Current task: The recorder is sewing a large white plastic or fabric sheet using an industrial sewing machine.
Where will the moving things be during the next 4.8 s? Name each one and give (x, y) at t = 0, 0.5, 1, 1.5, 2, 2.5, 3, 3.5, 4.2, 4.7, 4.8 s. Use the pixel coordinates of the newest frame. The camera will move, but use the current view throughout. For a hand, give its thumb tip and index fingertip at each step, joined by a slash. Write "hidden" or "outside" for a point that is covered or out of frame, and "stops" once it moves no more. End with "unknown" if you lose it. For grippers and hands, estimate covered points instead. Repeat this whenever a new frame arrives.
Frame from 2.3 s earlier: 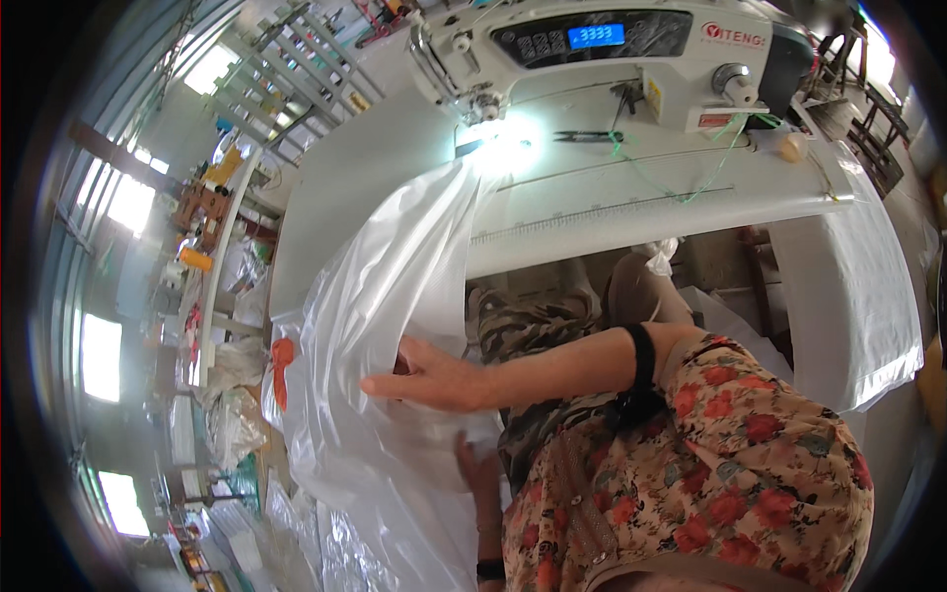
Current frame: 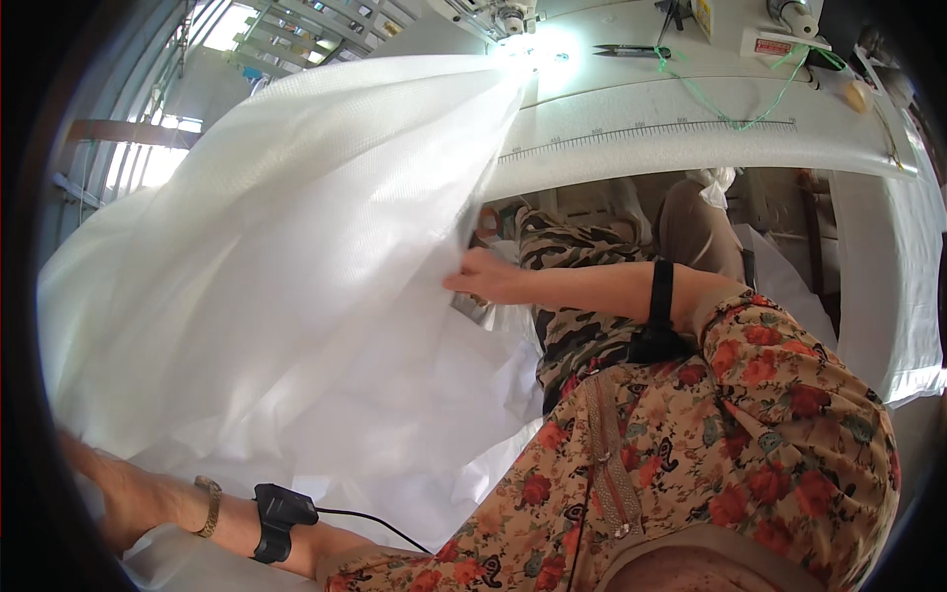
large white plastic sheet: (296, 281) (313, 269) (387, 274) (393, 279) (449, 272) (462, 262) (468, 266) (490, 265) (447, 269) (443, 292) (443, 294)
right hand: (447, 286)/(459, 288) (466, 324)/(466, 334) (524, 237)/(528, 225) (505, 281)/(512, 282) (568, 268)/(567, 255) (547, 59)/(547, 56) (547, 54)/(551, 48) (551, 55)/(557, 40) (633, 286)/(642, 273) (480, 231)/(482, 245) (494, 262)/(493, 275)

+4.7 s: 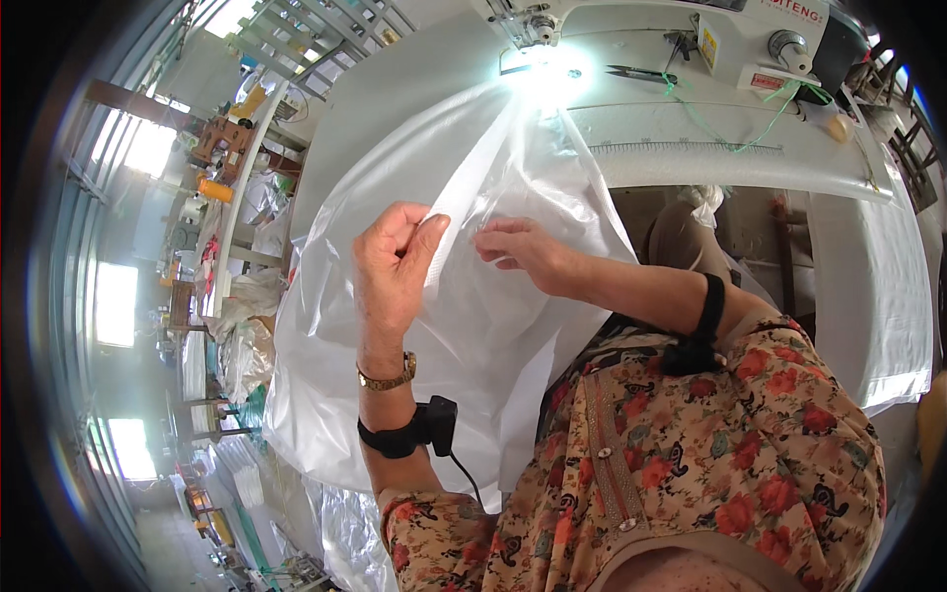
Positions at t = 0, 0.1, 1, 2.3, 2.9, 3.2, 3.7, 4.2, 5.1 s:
large white plastic sheet: (444, 289) (443, 291) (429, 279) (431, 283) (455, 268) (474, 222) (481, 213) (386, 234) (408, 227)
left hand: (437, 216)/(429, 232) (431, 218)/(422, 234) (515, 284)/(513, 299) (554, 290)/(544, 301) (476, 106)/(466, 99) (492, 107)/(481, 107) (483, 75)/(477, 84) (527, 115)/(513, 122) (523, 116)/(510, 126)
right hand: (478, 235)/(477, 251) (492, 265)/(489, 279) (537, 342)/(536, 326) (561, 366)/(565, 355) (561, 217)/(554, 208) (557, 233)/(554, 223) (542, 254)/(533, 239) (541, 249)/(541, 239) (546, 246)/(539, 236)

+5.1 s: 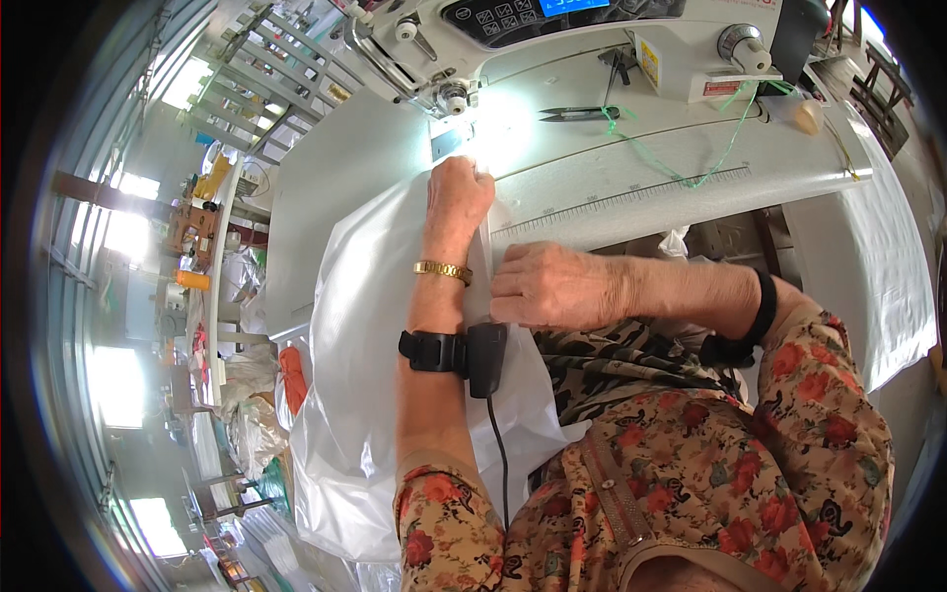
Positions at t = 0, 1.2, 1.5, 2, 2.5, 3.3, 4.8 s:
large white plastic sheet: (385, 318) (372, 332) (387, 333) (398, 332) (400, 333) (405, 349) (403, 356)
left hand: (475, 176)/(464, 189) (463, 172)/(462, 161) (478, 178)/(478, 179) (490, 179)/(479, 164) stops
right hand: (520, 316)/(511, 309) (479, 138)/(476, 136) (473, 142)/(476, 138) (480, 144)/(483, 138) (509, 146)/(504, 142) (501, 150)/(492, 142) (516, 154)/(519, 151)

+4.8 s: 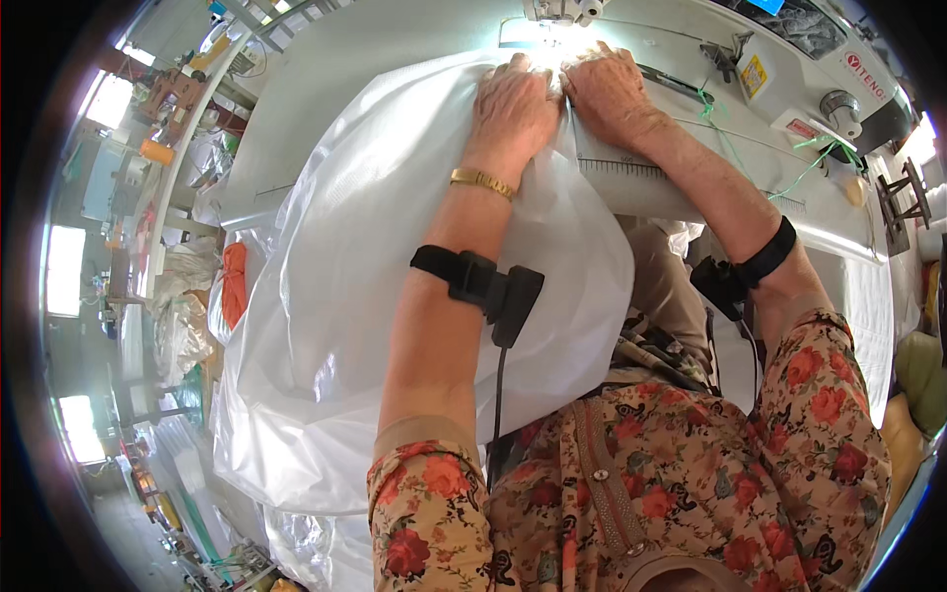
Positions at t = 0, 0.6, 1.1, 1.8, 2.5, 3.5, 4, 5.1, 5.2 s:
large white plastic sheet: (377, 266) (378, 259) (390, 284) (406, 338) (402, 286) (406, 286) (404, 272) (425, 246) (423, 241)
left hand: (553, 90)/(545, 79) (540, 86)/(530, 79) (492, 266)/(492, 273) (467, 278)/(465, 276) (485, 321)/(477, 313) (482, 321)/(469, 316) (482, 285)/(470, 298) (473, 275)/(461, 295) (473, 277)/(461, 296)
right hand: (581, 89)/(583, 88) (570, 111)/(567, 101) (569, 292)/(568, 254) (593, 312)/(592, 307) (563, 375)/(576, 354) (484, 407)/(469, 388) (537, 270)/(535, 283) (572, 292)/(571, 288) (572, 293)/(571, 287)

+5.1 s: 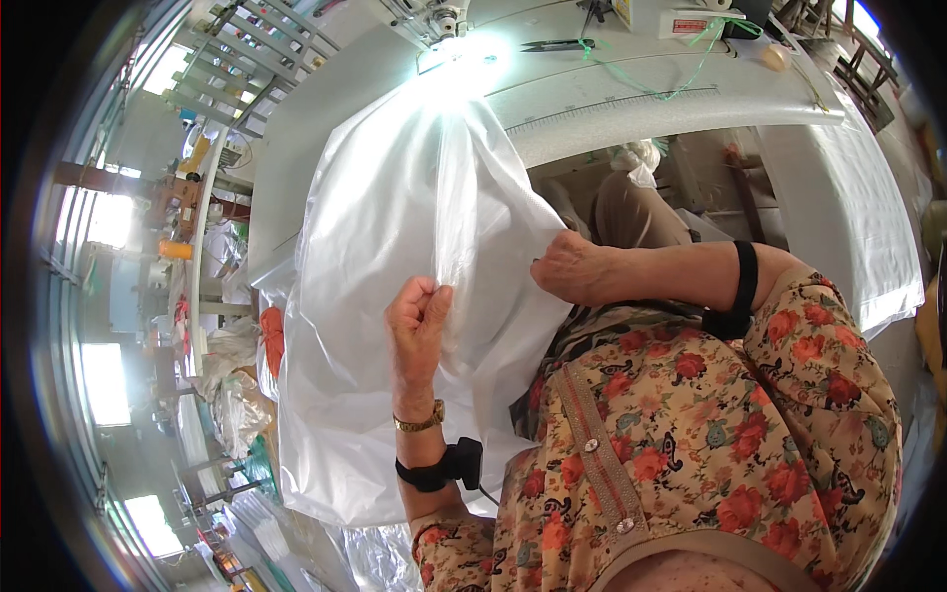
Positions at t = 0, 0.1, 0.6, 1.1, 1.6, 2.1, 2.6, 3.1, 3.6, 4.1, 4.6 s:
large white plastic sheet: (407, 274) (405, 270) (393, 283) (387, 290) (391, 285) (389, 255) (362, 203) (356, 288) (383, 310) (392, 310) (400, 305)
left hand: (445, 285)/(442, 305) (446, 287)/(443, 306) (447, 281)/(443, 301) (456, 279)/(451, 296) (486, 281)/(500, 285) (447, 280)/(449, 291) (426, 237)/(413, 246) (476, 287)/(468, 292) (513, 272)/(511, 275) (539, 265)/(538, 267) (560, 265)/(556, 267)
right hand: (560, 279)/(559, 276) (562, 280)/(561, 275) (552, 295)/(547, 287) (544, 369)/(552, 361) (501, 441)/(511, 399) (481, 371)/(461, 341) (419, 245)/(408, 228) (476, 132)/(483, 140) (471, 75)/(493, 67) (495, 70)/(497, 65) (493, 74)/(490, 69)

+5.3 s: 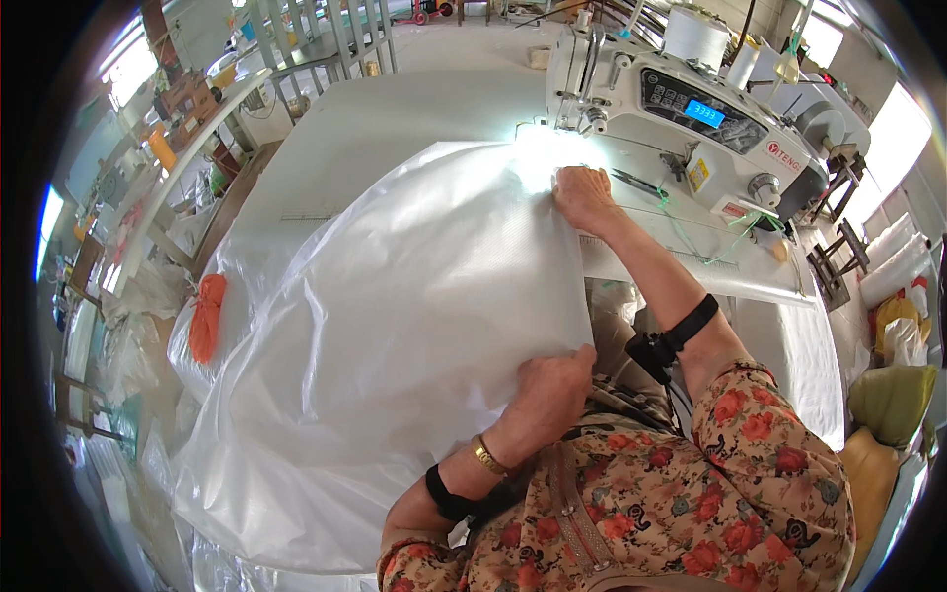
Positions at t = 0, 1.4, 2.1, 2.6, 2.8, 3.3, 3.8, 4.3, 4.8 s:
large white plastic sheet: (392, 333) (412, 300) (401, 328) (402, 361) (406, 351) (429, 351) (432, 356) (435, 352) (425, 344)
left hand: (587, 372)/(580, 372) (569, 353)/(569, 356) (557, 323)/(550, 315) (463, 421)/(445, 401) (421, 403)/(418, 385) (372, 388)/(377, 400) (363, 395)/(349, 377) (448, 384)/(440, 389) (441, 351)/(432, 371)
right hand: (562, 185)/(562, 193) (553, 224)/(552, 220) (554, 197)/(565, 174) (550, 419)/(521, 386) (555, 389)/(526, 364) (546, 370)/(535, 360) (475, 473)/(481, 480) (524, 381)/(523, 368) (522, 338)/(509, 338)

